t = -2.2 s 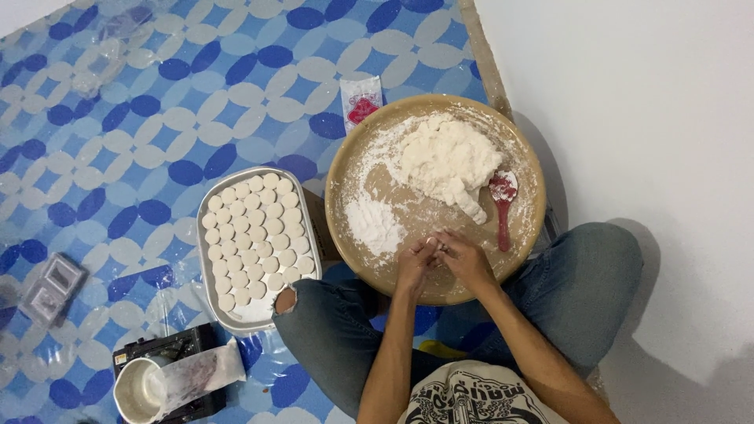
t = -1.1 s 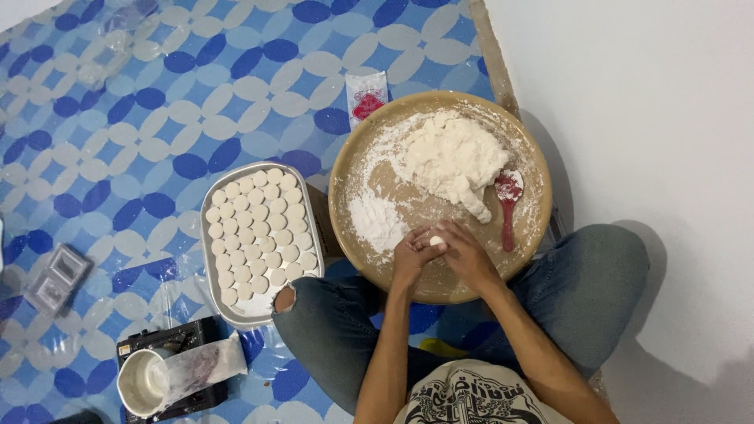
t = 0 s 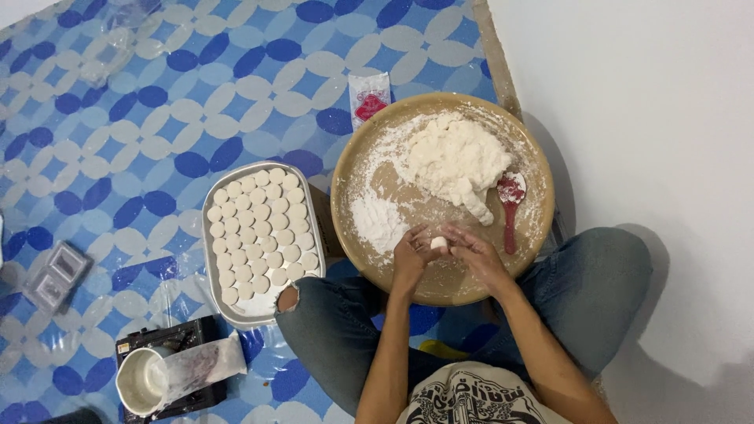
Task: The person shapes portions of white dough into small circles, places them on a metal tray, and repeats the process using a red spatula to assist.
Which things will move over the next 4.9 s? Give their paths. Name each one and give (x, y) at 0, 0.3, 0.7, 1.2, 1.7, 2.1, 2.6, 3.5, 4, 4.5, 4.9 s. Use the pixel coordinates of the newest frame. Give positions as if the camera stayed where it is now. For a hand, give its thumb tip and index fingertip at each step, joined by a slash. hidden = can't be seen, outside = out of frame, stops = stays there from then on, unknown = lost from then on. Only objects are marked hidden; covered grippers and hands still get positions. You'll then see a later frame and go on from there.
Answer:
small white dough disc: (438, 244) (446, 244) (438, 238) (436, 234) (431, 230) (434, 233) (446, 235) (442, 237) stops
left hand: (446, 251)/(424, 224) (452, 259)/(436, 224) (443, 247)/(431, 234) (439, 238)/(427, 229) (430, 228)/(425, 226) (434, 234)/(428, 233) (446, 238)/(438, 234) (440, 239)/(430, 233) (445, 240)/(437, 236) (441, 238)/(435, 236) (439, 238)/(431, 236)
right hand: (447, 247)/(446, 224) (441, 243)/(441, 229) (441, 238)/(443, 230) (437, 225)/(439, 222) (434, 232)/(438, 217) (439, 231)/(437, 224) (451, 232)/(458, 219) (448, 234)/(454, 224) (447, 232)/(447, 224) stops

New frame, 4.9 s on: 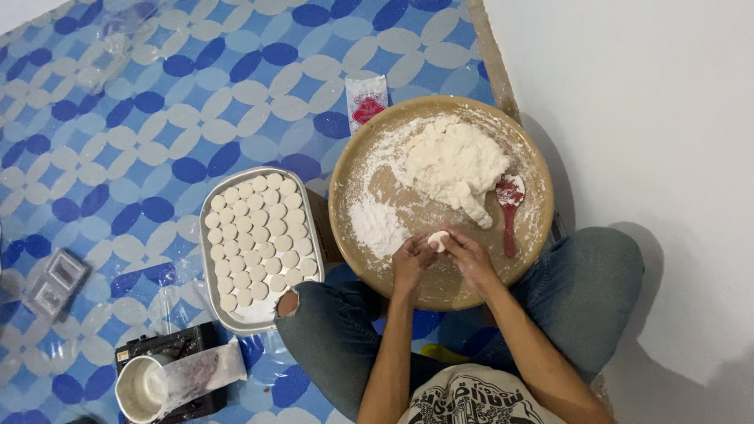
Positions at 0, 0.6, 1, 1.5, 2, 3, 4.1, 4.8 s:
small white dough disc: (438, 241) (432, 242) (436, 247) (439, 244) (437, 245) (446, 266) (453, 252) (438, 252)
left hand: (437, 241)/(430, 239) (434, 242)/(424, 235) (438, 244)/(422, 231) (429, 247)/(424, 240) (417, 251)/(420, 243) (421, 252)/(420, 243) (428, 261)/(423, 248) (443, 255)/(434, 242)
right hand: (440, 235)/(439, 227) (427, 258)/(431, 225) (425, 263)/(428, 230) (444, 245)/(447, 240) (440, 246)/(443, 233) (447, 266)/(446, 256) (447, 248)/(448, 241) (439, 241)/(438, 235)

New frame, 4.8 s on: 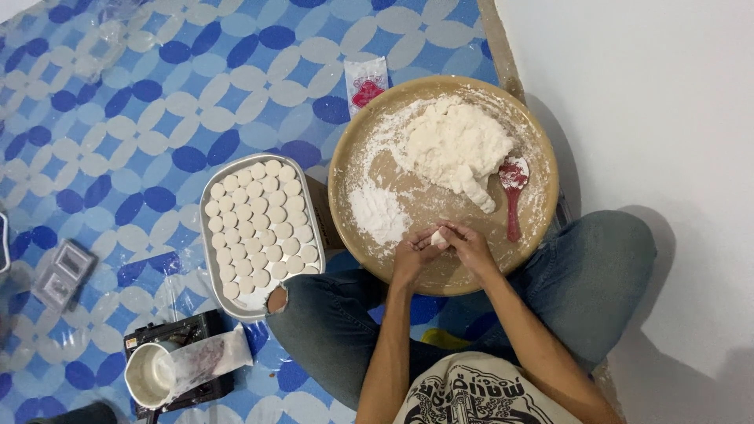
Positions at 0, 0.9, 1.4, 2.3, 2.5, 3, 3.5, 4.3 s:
right hand: (440, 228)/(439, 222) (442, 227)/(443, 223) (431, 247)/(431, 220) (431, 261)/(430, 228) (435, 250)/(430, 223) (436, 254)/(436, 226) (430, 256)/(437, 224) (437, 250)/(438, 223)

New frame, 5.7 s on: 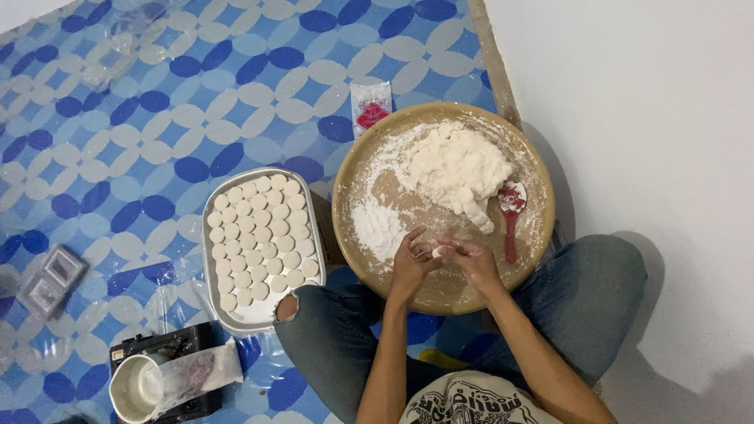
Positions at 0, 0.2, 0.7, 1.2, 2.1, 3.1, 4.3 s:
left hand: (446, 262)/(422, 229) (448, 260)/(428, 230) (445, 258)/(411, 226) (432, 245)/(416, 229) (443, 258)/(416, 229) (435, 253)/(421, 232) (442, 257)/(427, 231)
right hand: (442, 248)/(442, 236) (444, 239)/(442, 230) (443, 243)/(445, 226) (433, 251)/(434, 231) (442, 245)/(444, 232) (431, 268)/(434, 244) (447, 237)/(436, 232)

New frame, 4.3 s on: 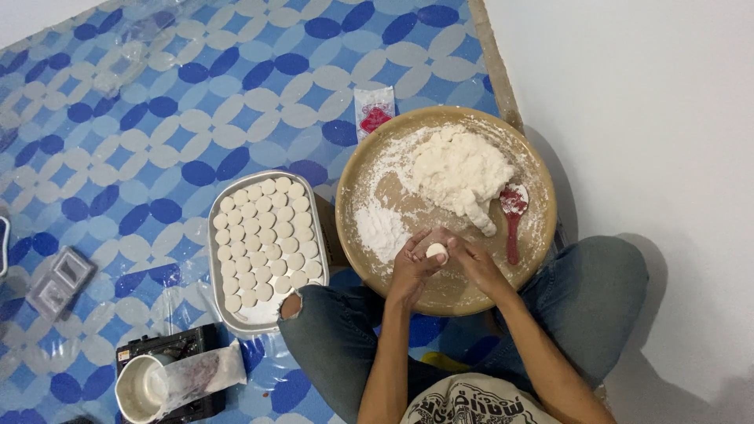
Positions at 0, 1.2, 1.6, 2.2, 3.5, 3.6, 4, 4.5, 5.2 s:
small white dough disc: (436, 252) (440, 247) (439, 248) (446, 251) (442, 249) (440, 247) (439, 247) (440, 247) (410, 199)
left hand: (444, 256)/(428, 231) (443, 248)/(434, 237) (437, 246)/(426, 230) (444, 253)/(425, 229) (450, 259)/(434, 232) (444, 251)/(431, 234) (430, 240)/(431, 239) (442, 251)/(436, 239) (403, 200)/(398, 192)
right hand: (448, 236)/(437, 232) (447, 245)/(442, 234) (445, 247)/(441, 234) (444, 246)/(444, 230) (447, 247)/(443, 232) (448, 247)/(444, 230) (443, 256)/(445, 229) (433, 271)/(437, 232) (404, 223)/(410, 181)

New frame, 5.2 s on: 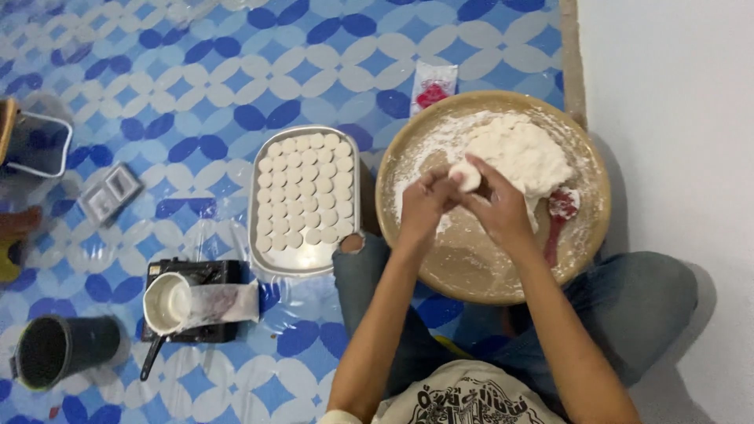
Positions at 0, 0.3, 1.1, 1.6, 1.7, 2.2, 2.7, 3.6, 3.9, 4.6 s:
small white dough disc: (464, 177) (356, 127) (313, 242) (326, 251) (324, 252) (328, 252) (332, 253) (327, 252) (327, 252) hidden
left hand: (459, 175)/(453, 168) (344, 128)/(347, 119) (308, 246)/(302, 243) (319, 255)/(316, 251) (319, 257)/(313, 251) (328, 256)/(319, 249) (321, 248)/(316, 241) (302, 245)/(298, 229) (300, 244)/(293, 229) (285, 248)/(273, 235)
right hand: (455, 198)/(470, 158) (354, 139)/(355, 103) (321, 241)/(318, 226) (340, 245)/(337, 237) (342, 247)/(345, 238) (343, 256)/(347, 239) (342, 246)/(348, 237) (340, 241)/(337, 238) (335, 243)/(330, 234) (314, 247)/(311, 239)

